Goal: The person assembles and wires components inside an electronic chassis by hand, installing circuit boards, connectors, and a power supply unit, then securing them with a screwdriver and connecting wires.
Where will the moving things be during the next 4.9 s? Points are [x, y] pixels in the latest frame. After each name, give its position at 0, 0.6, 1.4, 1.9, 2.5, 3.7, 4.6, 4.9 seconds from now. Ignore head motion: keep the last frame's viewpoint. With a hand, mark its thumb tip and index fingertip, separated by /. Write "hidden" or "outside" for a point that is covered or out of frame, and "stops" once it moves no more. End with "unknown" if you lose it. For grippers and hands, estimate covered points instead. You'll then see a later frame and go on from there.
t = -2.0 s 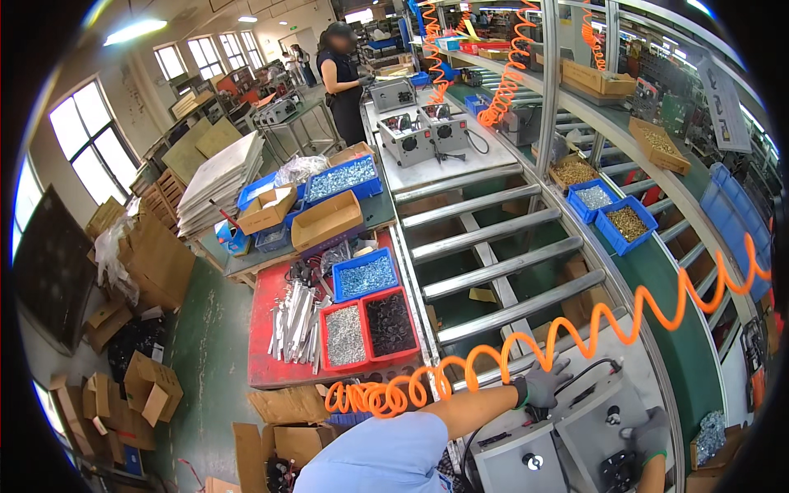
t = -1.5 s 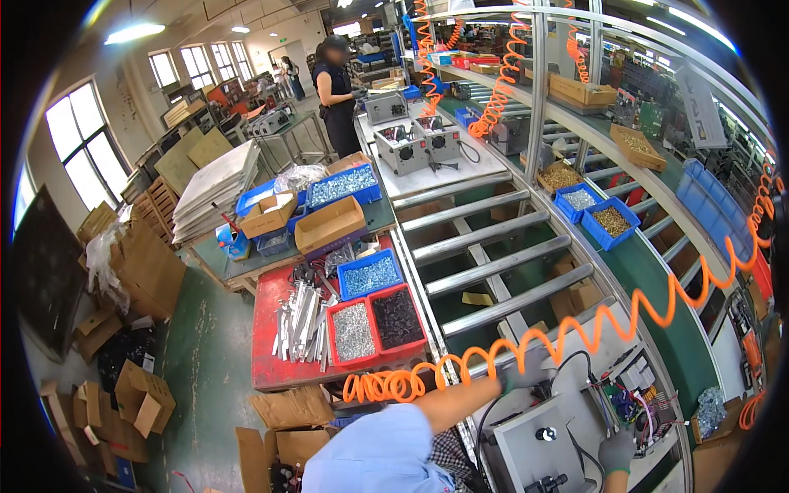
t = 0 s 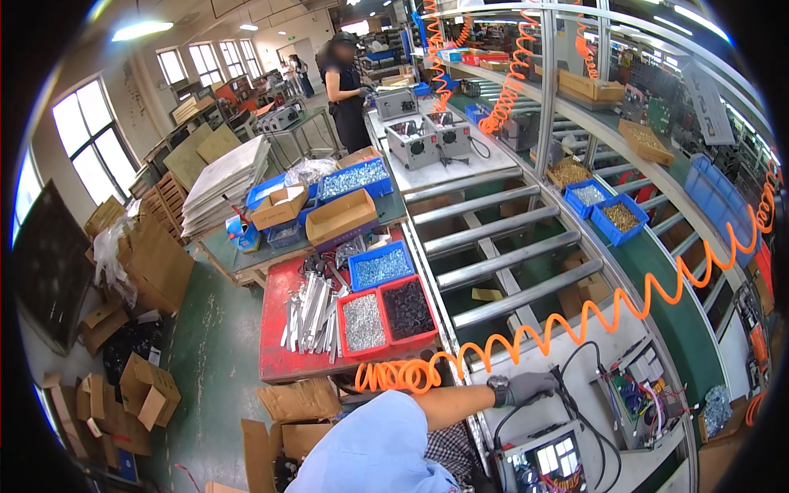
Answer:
gray metal electronics chassis: [639, 397] [639, 397] [639, 397] [639, 397] [639, 397] [622, 424] [620, 413] [620, 413]
gray metal electronics chassis: [545, 463] [545, 477] [544, 485] stops
black power cords: [579, 413] [580, 423] [581, 445] [593, 436] [599, 433] [623, 456] stops
left hand: [540, 395]/[548, 393] [553, 386]/[556, 377] [552, 401]/[561, 392] [555, 402]/[560, 393] [572, 384]/[581, 381] [649, 409]/[652, 397] [652, 416]/[654, 402] [654, 402]/[656, 393]
right hand: outside outside outside/[585, 491] [607, 480]/[612, 477] [629, 469]/[627, 474] [635, 469]/[653, 457] [670, 410]/[654, 425] [670, 408]/[655, 422]

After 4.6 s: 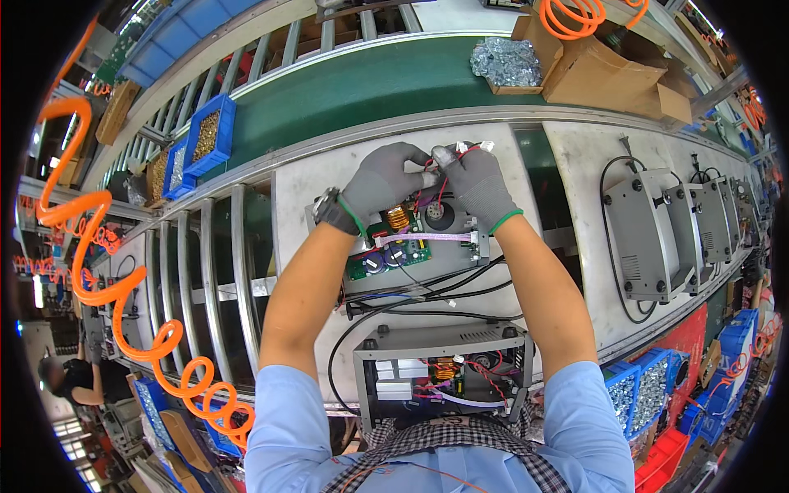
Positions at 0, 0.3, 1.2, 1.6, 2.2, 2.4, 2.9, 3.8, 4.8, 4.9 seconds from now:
left hand: [429, 184]/[413, 168] [405, 182]/[396, 171] [445, 251]/[439, 244] [443, 245]/[440, 235] [448, 248]/[445, 237] [459, 249]/[453, 236] [418, 167]/[422, 166] [446, 236]/[448, 231] [440, 177]/[431, 154] [458, 191]/[460, 169]
right hand: [437, 151]/[450, 173] [432, 153]/[446, 172] [429, 179]/[450, 167] [430, 172]/[449, 169] [428, 171]/[446, 168] [427, 170]/[450, 167] [444, 183]/[447, 175] [465, 167]/[461, 151] [474, 171]/[474, 156] [474, 182]/[475, 161]

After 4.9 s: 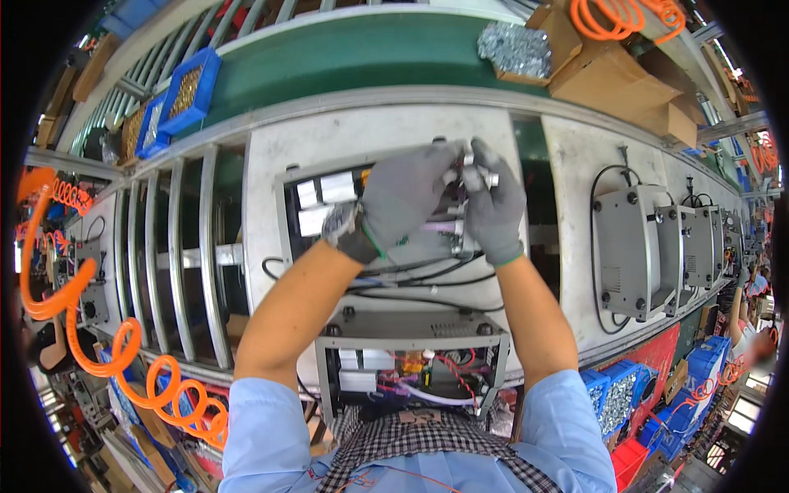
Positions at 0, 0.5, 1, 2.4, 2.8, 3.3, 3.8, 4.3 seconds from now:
left hand: [447, 174]/[453, 151] [438, 199]/[443, 184] [440, 213]/[445, 203] [431, 177]/[433, 170] [434, 207]/[438, 189] [426, 240]/[434, 230] [418, 238]/[435, 233] [418, 237]/[435, 234]
right hand: [466, 167]/[470, 145] [461, 191]/[462, 190] [459, 135]/[448, 131] [468, 193]/[470, 172] [459, 159]/[449, 144] [455, 150]/[447, 152] stops

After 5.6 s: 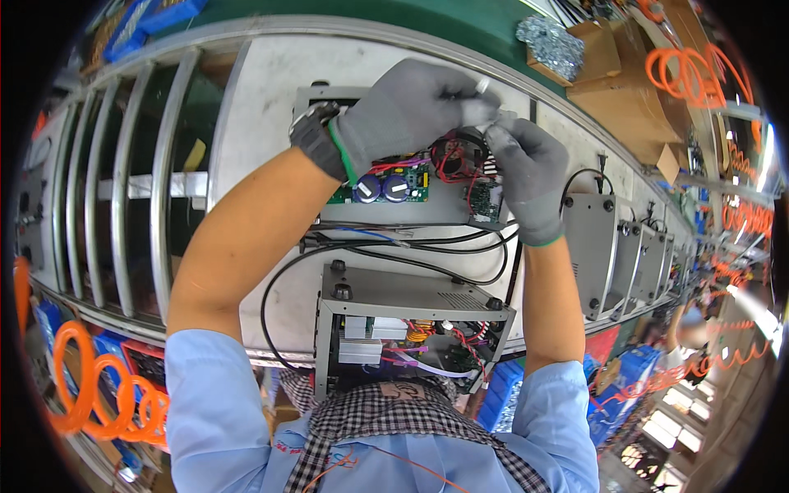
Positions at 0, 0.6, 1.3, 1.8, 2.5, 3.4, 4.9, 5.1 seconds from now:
gray metal electronics chassis: [401, 173] [401, 173] [401, 173] [401, 173] [400, 125] [397, 121] [403, 116] [403, 116]
left hand: [482, 112]/[481, 103] [472, 43]/[475, 38] [474, 56]/[490, 53] [417, 53]/[436, 56] [456, 189]/[455, 176] [339, 185]/[345, 153] [306, 198]/[309, 178] [319, 201]/[320, 183]
right hand: [486, 133]/[480, 137] [452, 171]/[455, 161] [447, 176]/[448, 166] [432, 153]/[428, 148] [489, 120]/[495, 105] [483, 113]/[495, 103] [322, 170]/[323, 182] [343, 179]/[350, 176]

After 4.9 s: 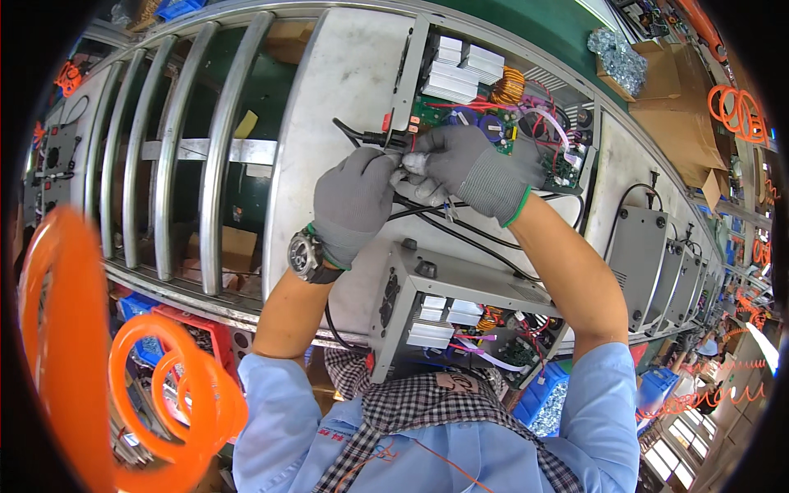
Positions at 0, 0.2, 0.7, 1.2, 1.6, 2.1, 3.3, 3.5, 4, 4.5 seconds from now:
gray metal electronics chassis: [493, 111] [493, 111] [488, 103] [496, 107] [496, 107] [496, 107] [483, 115] [486, 114] [509, 115] [509, 115]
left hand: [385, 178]/[391, 158] [398, 183]/[400, 165] [437, 187]/[427, 188] [434, 207]/[423, 196] [432, 205]/[432, 199] [381, 207]/[355, 166] [372, 143]/[346, 107] [369, 141]/[349, 115] [395, 217]/[408, 181] [402, 161]/[375, 164]
right hand: [406, 152]/[404, 165] [424, 164]/[429, 162] [461, 152]/[463, 139] [463, 142]/[468, 138] [462, 172]/[444, 157] [400, 193]/[388, 170] [427, 148]/[431, 139] [422, 147]/[424, 136] [415, 209]/[405, 194] [428, 169]/[432, 158]

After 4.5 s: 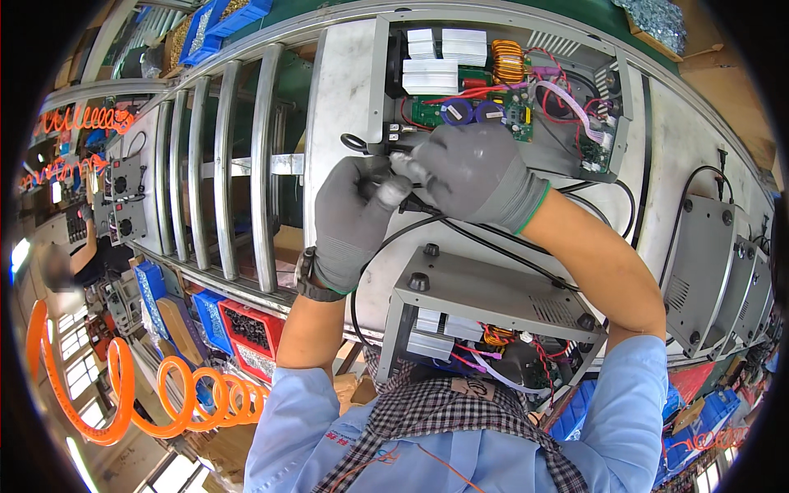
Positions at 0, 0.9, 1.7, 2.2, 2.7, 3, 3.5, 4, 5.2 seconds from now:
gray metal electronics chassis: [499, 101] [497, 100] [493, 118] [491, 115] [503, 114] [496, 118] [496, 119] [496, 116] [487, 113]
left hand: [394, 170]/[381, 174] [384, 151]/[366, 123] [383, 182]/[373, 163] [392, 183]/[379, 162] [398, 181]/[386, 155] [395, 187]/[382, 159] [395, 184]/[381, 157] [396, 178]/[384, 156] [394, 175]/[372, 149]
right hand: [430, 173]/[430, 161] [447, 164]/[441, 146] [508, 134]/[494, 107] [476, 141]/[487, 148] [451, 142]/[451, 125] [426, 139]/[421, 129] [437, 171]/[420, 150] [513, 138]/[506, 107] [455, 168]/[433, 158]

